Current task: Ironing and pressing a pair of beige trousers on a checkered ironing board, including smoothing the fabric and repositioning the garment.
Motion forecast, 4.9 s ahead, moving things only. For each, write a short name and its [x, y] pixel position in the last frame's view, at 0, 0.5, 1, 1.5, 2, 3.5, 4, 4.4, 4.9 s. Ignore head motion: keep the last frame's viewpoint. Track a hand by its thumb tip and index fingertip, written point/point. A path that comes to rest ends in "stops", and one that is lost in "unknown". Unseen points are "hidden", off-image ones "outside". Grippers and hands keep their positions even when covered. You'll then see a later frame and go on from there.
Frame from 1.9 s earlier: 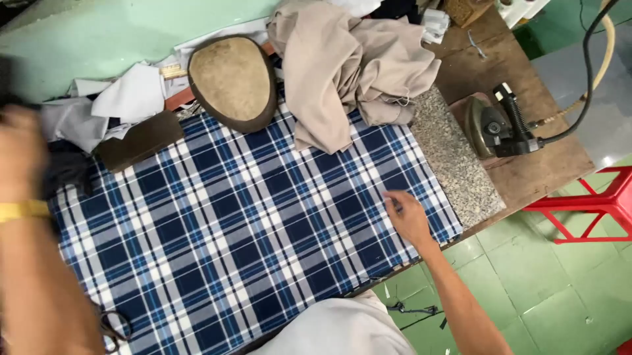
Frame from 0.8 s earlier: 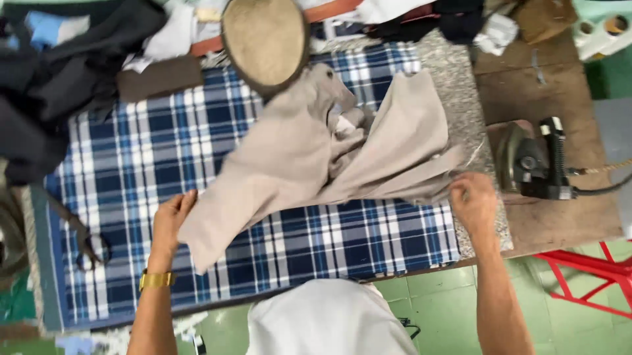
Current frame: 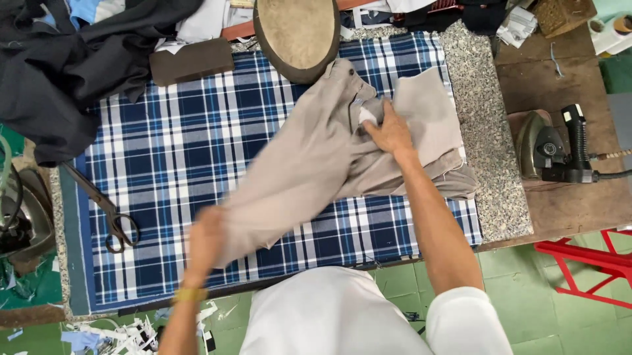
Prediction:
beige trousers: [331, 158] [270, 187] [315, 104] [317, 130] [310, 184] [283, 181] [284, 170] [283, 170] [272, 173]
left hand: [220, 219]/[226, 218] [117, 152]/[121, 165] [156, 83]/[136, 62] [276, 207]/[276, 184] [103, 180]/[118, 163] [269, 209]/[262, 207] [263, 185]/[256, 185] [271, 192]/[267, 181] [353, 239]/[359, 226]
right hand: [362, 123]/[385, 101] [335, 153]/[338, 145] [447, 126]/[460, 109] [386, 189]/[388, 190] [491, 151]/[476, 152] [361, 231]/[360, 224] [375, 247]/[363, 225] [394, 209]/[388, 201] [366, 206]/[358, 196]

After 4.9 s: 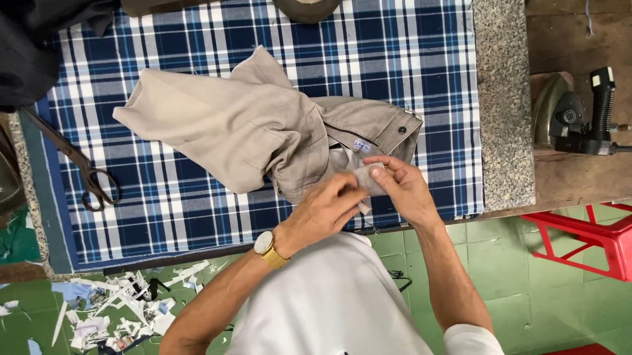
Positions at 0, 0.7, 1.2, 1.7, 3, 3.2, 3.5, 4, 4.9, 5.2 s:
beige trousers: [272, 128] [269, 133] [271, 146] [282, 161] [273, 160] [271, 160] [273, 159] [283, 159] stops
small beige fabric strip: hidden hidden hidden hidden hidden hidden hidden hidden [338, 180] [391, 134]
left hand: [360, 207]/[368, 193] [321, 165]/[326, 173] [357, 277]/[365, 271] [293, 163]/[303, 179] [367, 195]/[354, 200] [365, 192]/[352, 196] [365, 190]/[352, 196] [345, 169]/[354, 160] [340, 184]/[338, 177] [367, 200]/[366, 184]
right hand: [374, 171]/[366, 160] [347, 194]/[342, 198] [354, 255]/[352, 253] [384, 170]/[376, 183] [389, 175]/[387, 183] [389, 171]/[387, 181] [388, 175]/[387, 178] [408, 162]/[406, 163] [340, 194]/[339, 176] [394, 146]/[395, 143]

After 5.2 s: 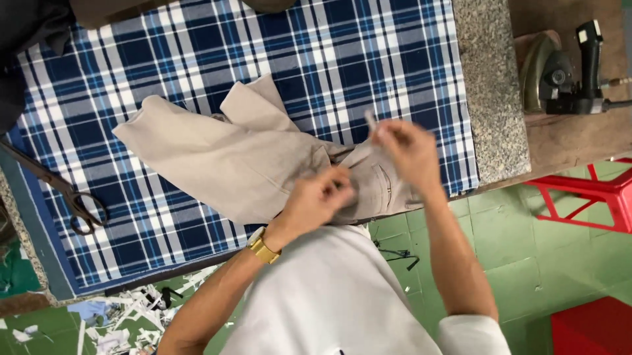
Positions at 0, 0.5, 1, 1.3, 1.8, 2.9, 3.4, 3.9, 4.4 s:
beige trousers: [267, 160] [270, 155] [315, 123] [314, 137] [305, 107] stops
small beige fabric strip: [371, 121] [371, 93] hidden hidden hidden hidden hidden hidden hidden
left hand: [354, 192]/[351, 176] [321, 188]/[321, 187] [127, 117]/[117, 102] [31, 96]/[45, 83] [240, 156]/[234, 170] [284, 159]/[280, 133] [273, 151]/[275, 142] [317, 192]/[309, 197] [308, 190]/[300, 208]
right hand: [375, 133]/[376, 130] [408, 193]/[418, 169] [592, 119]/[613, 102] [618, 62]/outside [401, 130]/[392, 126] [337, 157]/[327, 168] [335, 153]/[327, 160] [334, 146]/[324, 150] [329, 147]/[323, 151]

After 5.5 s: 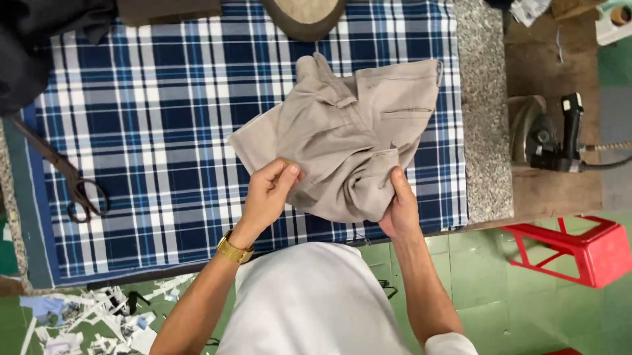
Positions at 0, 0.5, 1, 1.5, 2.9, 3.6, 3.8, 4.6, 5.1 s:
beige trousers: [341, 138] [350, 131] [342, 133] [345, 141] [341, 137] [186, 149] [221, 143] [199, 142] [190, 148]
small beige fabric strip: hidden hidden hidden hidden hidden [360, 153] [360, 153] [287, 182] hidden
left hand: [296, 163]/[303, 180] [371, 198]/[363, 196] [351, 185]/[344, 191] [318, 175]/[318, 178] [292, 239]/[283, 221] [60, 167]/[69, 191] [159, 172]/[161, 162] [289, 192]/[290, 186] [260, 149]/[262, 154]
right hand: [396, 167]/[382, 150] [394, 179]/[381, 169] [373, 181]/[365, 181] [416, 181]/[409, 166] [288, 249]/[285, 236] [445, 108]/[442, 104] [384, 131]/[384, 127] [286, 177]/[284, 171] [280, 118]/[294, 113]

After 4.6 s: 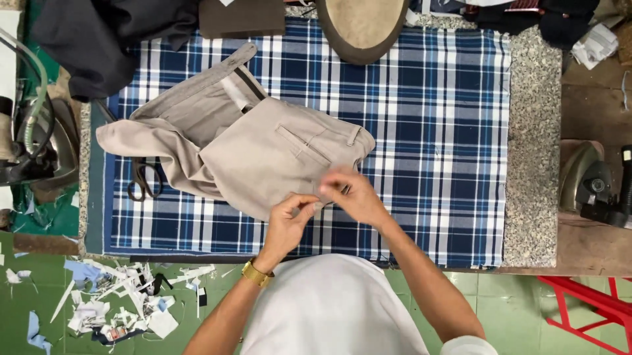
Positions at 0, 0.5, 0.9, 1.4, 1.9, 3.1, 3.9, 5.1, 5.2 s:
beige trousers: [247, 148] [238, 152] [238, 157] [227, 165] [235, 154] [289, 121] [287, 148] [312, 168] [316, 164]
left hand: [319, 205]/[321, 200] [298, 161]/[300, 166] [287, 199]/[287, 201] [288, 211]/[287, 215] [293, 233]/[291, 240] [215, 123]/[218, 124] [253, 123]/[222, 114] [239, 208]/[227, 198] [277, 211]/[274, 203]
right hand: [318, 191]/[318, 185] [321, 135]/[334, 132] [303, 181]/[301, 170] [273, 245]/[269, 229] [291, 207]/[305, 207] [416, 18]/outside [331, 231]/[326, 227] [455, 181]/[449, 187] [429, 203]/[423, 206]

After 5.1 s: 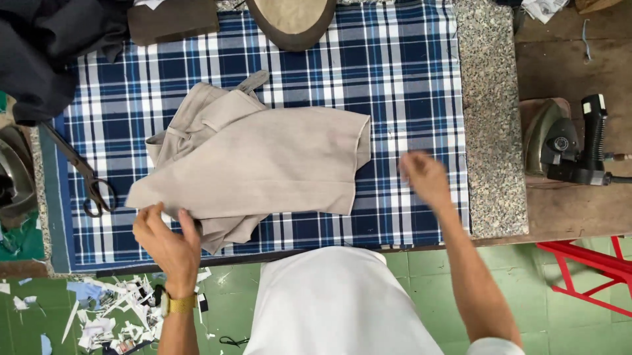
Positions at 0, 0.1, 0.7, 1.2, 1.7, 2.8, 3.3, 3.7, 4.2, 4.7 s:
beige trousers: [252, 163] [252, 158] [246, 152] [256, 132] [276, 154] [264, 159] [269, 161] [280, 157] [282, 157] [270, 162]
left hand: [178, 212]/[161, 204] [216, 211]/[210, 203] [271, 160]/[259, 176] [258, 97]/[234, 130] [303, 175]/[299, 159] [342, 188]/[344, 164] [353, 197]/[355, 171] [341, 168]/[339, 153] [359, 174]/[368, 174] [348, 199]/[344, 192]
right hand: [401, 157]/[399, 164] [381, 183]/[378, 187] [362, 130]/[354, 133] [357, 52]/[340, 30] [392, 188]/[390, 173] [394, 186]/[394, 175] [388, 175]/[386, 169] [389, 189]/[387, 181] [393, 214]/[385, 202] [388, 205]/[382, 192]

